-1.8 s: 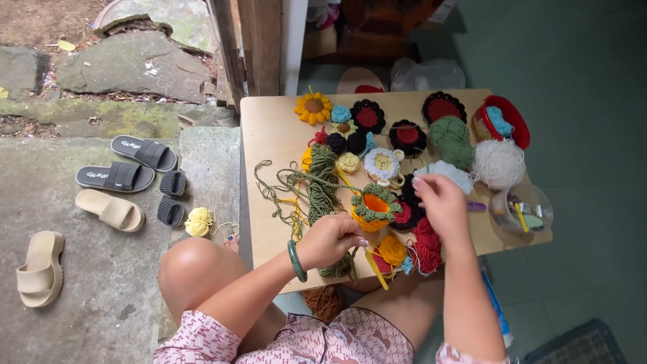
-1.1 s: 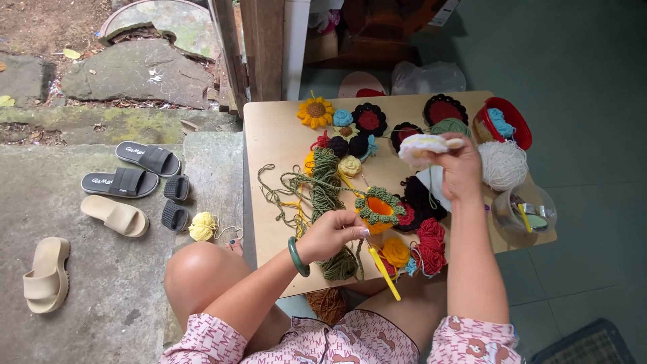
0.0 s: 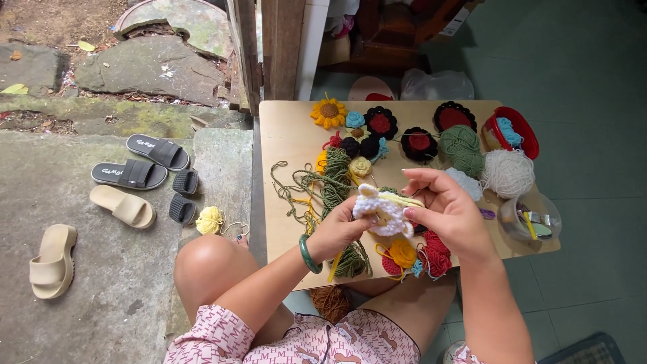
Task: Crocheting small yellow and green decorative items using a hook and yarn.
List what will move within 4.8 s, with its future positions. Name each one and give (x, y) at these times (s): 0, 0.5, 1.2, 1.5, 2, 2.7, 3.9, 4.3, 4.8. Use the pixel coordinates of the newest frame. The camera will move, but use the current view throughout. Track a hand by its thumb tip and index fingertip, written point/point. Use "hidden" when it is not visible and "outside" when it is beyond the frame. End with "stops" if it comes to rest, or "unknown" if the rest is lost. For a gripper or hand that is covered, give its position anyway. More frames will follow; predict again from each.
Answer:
white and pale yellow crocheted mini bag with ears: (384, 211) (377, 208) (377, 202) (411, 170) (405, 196) (366, 194) (388, 218) (383, 224) (386, 232)
left hand: (378, 219)/(376, 206) (375, 214)/(372, 201) (376, 211)/(372, 192) (375, 218)/(367, 190) (372, 222)/(373, 186) (365, 197)/(358, 190) (383, 235)/(383, 203) (371, 230)/(376, 217) (376, 239)/(377, 224)
right hand: (405, 213)/(406, 170) (402, 196)/(396, 162) (399, 182)/(393, 138) (432, 160)/(437, 112) (431, 185)/(423, 142) (383, 206)/(391, 179) (426, 211)/(418, 212) (395, 229)/(425, 197) (403, 233)/(434, 170)

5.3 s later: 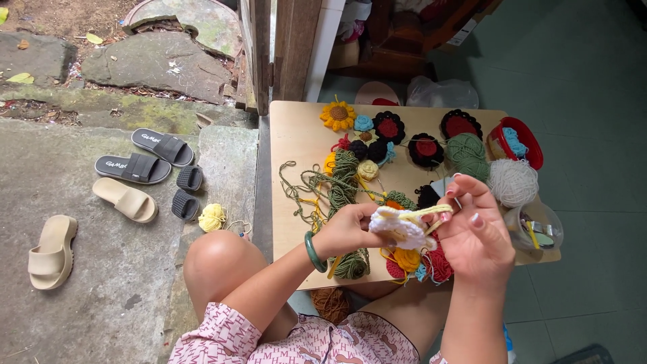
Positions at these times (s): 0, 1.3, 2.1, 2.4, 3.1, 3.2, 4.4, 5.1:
white and pale yellow crocheted mini bag with ears: (399, 227) (392, 219) (396, 225) (398, 227) (394, 217) (395, 218) (404, 168) (410, 167)
yellow-handled crochet hook: (335, 265) (337, 255) (343, 258) (338, 259) (338, 258) (337, 258) (331, 254) (339, 248)
left hand: (395, 244)/(392, 224) (388, 228)/(383, 211) (384, 232)/(384, 219) (379, 235)/(387, 217) (394, 225)/(385, 211) (395, 227)/(386, 212) (366, 194)/(359, 185) (340, 173)/(357, 177)
right hand: (476, 219)/(462, 173) (419, 238)/(434, 187) (413, 247)/(415, 238) (407, 247)/(421, 226) (423, 238)/(434, 189) (426, 230)/(436, 184) (425, 152)/(438, 136) (404, 239)/(405, 226)

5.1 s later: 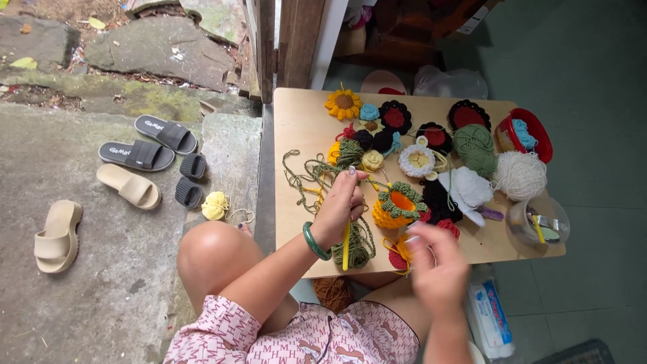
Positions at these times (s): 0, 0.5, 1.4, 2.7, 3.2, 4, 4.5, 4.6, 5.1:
yellow-handled crochet hook: (346, 248) (366, 268) (418, 260) (453, 255) (419, 239) (422, 238) (423, 238) stops
orange-yellow crocheted pouch with green trim and strap: (397, 206) (397, 206) (397, 206) (418, 220) (413, 221) (408, 219) stops
left hand: (351, 172)/(367, 176) (378, 201)/(392, 193) (386, 253)/(394, 229) (428, 63)/(433, 64) (576, 73)/(571, 75) (595, 85)/(623, 99) (637, 66)/outside (634, 65)/(645, 96) (566, 50)/(592, 62)
right hand: (413, 243)/(415, 229) (369, 266)/(379, 244) (420, 268)/(426, 236) (450, 262)/(457, 237) (417, 246)/(418, 222) (422, 244)/(418, 222) (422, 244)/(419, 222) (422, 245)/(418, 222) (427, 247)/(425, 222)

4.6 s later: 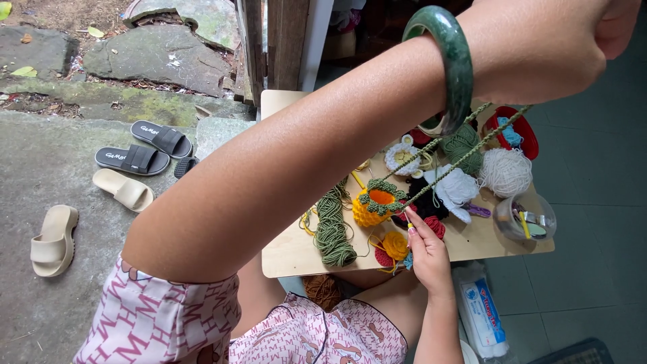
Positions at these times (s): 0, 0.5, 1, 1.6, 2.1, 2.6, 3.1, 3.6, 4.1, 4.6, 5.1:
yellow-handled crochet hook: (411, 227) (415, 229) (406, 244) (391, 247) (388, 248) (392, 254) (397, 258) (405, 256) (393, 253) (382, 257) (380, 255)
left hand: (584, 38)/(597, 68) (521, 27)/(547, 38) (394, 230)/(393, 199) (378, 237)/(385, 224) (379, 236)/(383, 227) (378, 241)/(379, 239) (365, 234)/(376, 229) (369, 222)/(385, 203) (373, 221)/(385, 208) (368, 245)/(386, 209) (369, 238)/(384, 204)
right hand: (411, 235)/(406, 212) (415, 236)/(413, 211) (408, 254)/(405, 227) (393, 255)/(391, 227) (388, 257)/(388, 228) (394, 261)/(391, 237) (398, 267)/(395, 244) (406, 265)/(402, 243) (395, 260)/(391, 237) (386, 263)/(381, 239) (380, 262)/(379, 239)

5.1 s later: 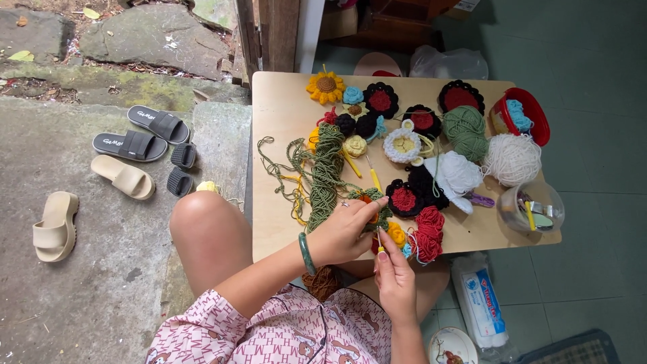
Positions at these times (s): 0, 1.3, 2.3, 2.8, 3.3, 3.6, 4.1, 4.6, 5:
yellow-handled crochet hook: (380, 250) (385, 253) (389, 234) (388, 238) (396, 237) (392, 238) stops
orange-yellow crocheted pouch with green trim and strap: (371, 209) (374, 208) (381, 200) stops
left hand: (369, 233)/(384, 198) (368, 238)/(385, 210) (372, 216)/(389, 189) (373, 215)/(392, 188) (372, 215)/(394, 190) (374, 219)/(395, 193) (376, 223)/(397, 200) stops
right hand: (380, 257)/(380, 233) (385, 260)/(385, 237) (391, 239)/(390, 218) (387, 246)/(386, 222) (397, 244)/(396, 221) (391, 245)/(392, 222) (394, 248)/(394, 225) stops

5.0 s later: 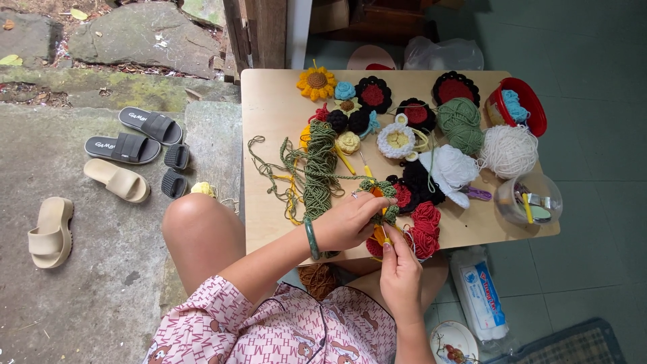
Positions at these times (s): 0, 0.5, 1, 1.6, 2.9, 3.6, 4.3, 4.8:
left hand: (373, 223)/(392, 201) (369, 227)/(387, 204) (365, 227)/(386, 214) (367, 230)/(389, 214) (372, 223)/(381, 205) (369, 223)/(378, 208) (374, 233)/(360, 236) (368, 233)/(371, 224)

